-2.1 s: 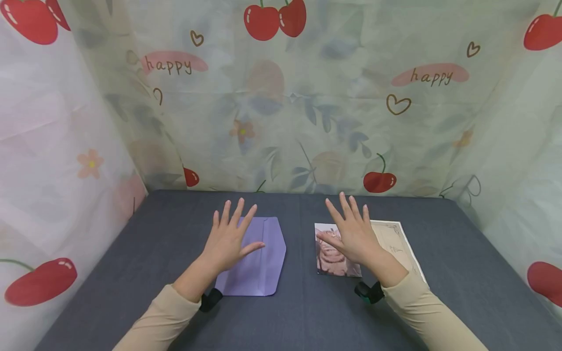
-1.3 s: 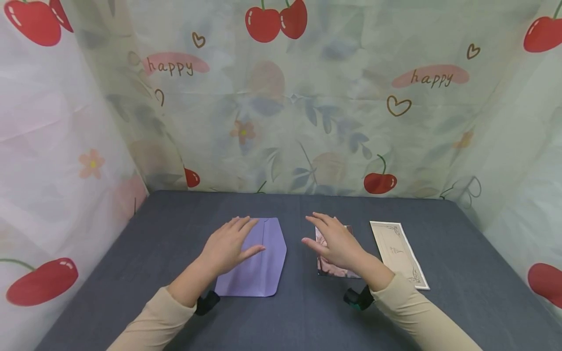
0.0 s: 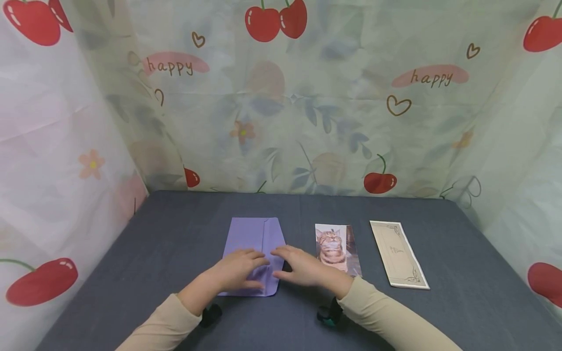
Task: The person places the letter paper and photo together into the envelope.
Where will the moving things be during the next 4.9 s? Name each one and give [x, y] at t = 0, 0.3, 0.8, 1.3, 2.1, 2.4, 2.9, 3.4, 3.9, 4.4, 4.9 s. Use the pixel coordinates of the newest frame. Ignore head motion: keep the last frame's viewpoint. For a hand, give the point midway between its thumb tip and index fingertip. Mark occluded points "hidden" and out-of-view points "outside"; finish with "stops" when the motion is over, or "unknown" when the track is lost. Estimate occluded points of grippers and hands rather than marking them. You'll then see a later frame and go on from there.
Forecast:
left hand: [266, 271] [267, 274] [265, 276] [263, 277] [259, 277] stops
right hand: [273, 260] [273, 262] [273, 268] [273, 269] [273, 268] [273, 268] [275, 265] [289, 257] [308, 251] [336, 242] [349, 243]

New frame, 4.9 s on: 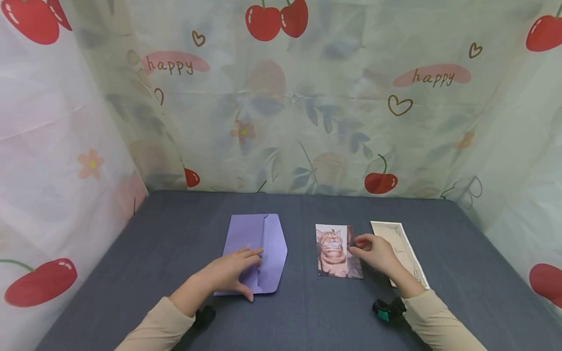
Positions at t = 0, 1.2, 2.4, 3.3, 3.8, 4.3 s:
cat photo: [338, 251] [338, 250] [336, 242] [331, 238] [326, 236] [321, 237]
right hand: [350, 243] [352, 249] [352, 237] [348, 232] [343, 230] [338, 230]

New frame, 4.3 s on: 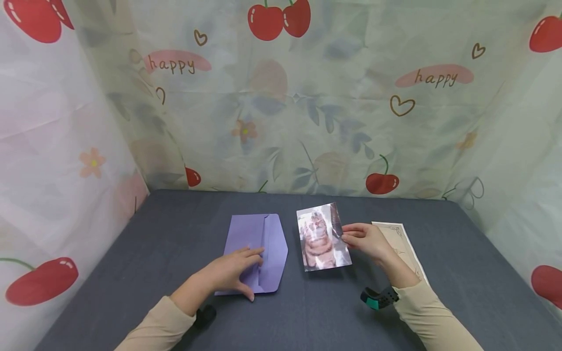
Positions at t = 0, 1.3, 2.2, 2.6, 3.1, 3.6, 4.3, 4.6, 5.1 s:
cat photo: [322, 237] [308, 243] [300, 246] [297, 249] [295, 249] [293, 248] [286, 249] [283, 249] [279, 248]
right hand: [340, 231] [325, 235] [317, 238] [314, 240] [313, 239] [311, 239] [303, 239] [301, 240] [296, 240]

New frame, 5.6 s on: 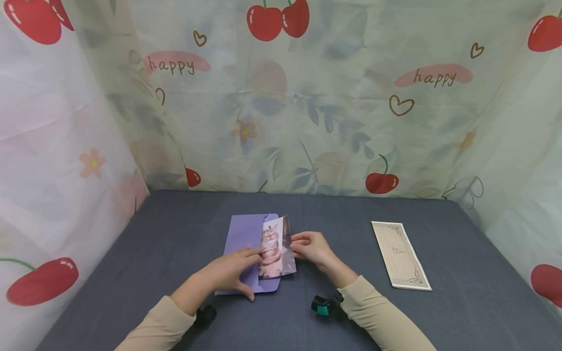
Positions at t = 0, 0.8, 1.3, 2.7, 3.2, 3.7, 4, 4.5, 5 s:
cat photo: [275, 249] [273, 248] [272, 248] [268, 248] [266, 248] [265, 247] stops
right hand: [291, 240] [285, 240] [282, 239] [273, 242] [271, 243] [268, 243] stops

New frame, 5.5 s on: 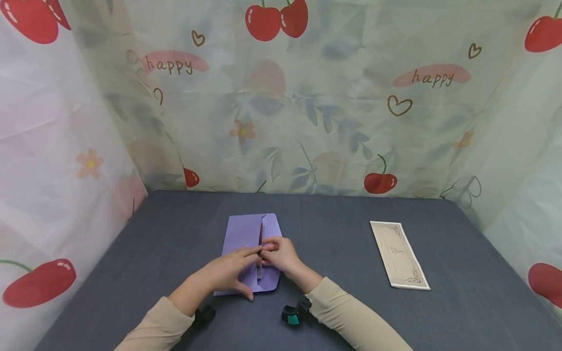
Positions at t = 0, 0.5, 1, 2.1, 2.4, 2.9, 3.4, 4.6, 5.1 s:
right hand: [262, 244] [264, 245] [271, 245] [322, 240] [343, 235] [386, 232] [404, 239] [404, 248] [409, 244]

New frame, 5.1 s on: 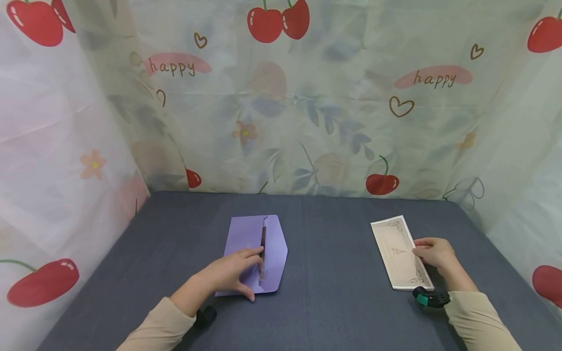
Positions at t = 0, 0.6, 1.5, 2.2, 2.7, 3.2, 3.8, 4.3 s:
folded cream letter paper: [400, 253] [397, 248] [385, 240] [379, 238] [373, 237] [368, 237] [362, 237] [356, 238]
right hand: [411, 245] [406, 237] [394, 228] [388, 225] [383, 224] [377, 224] [371, 224] [366, 226]

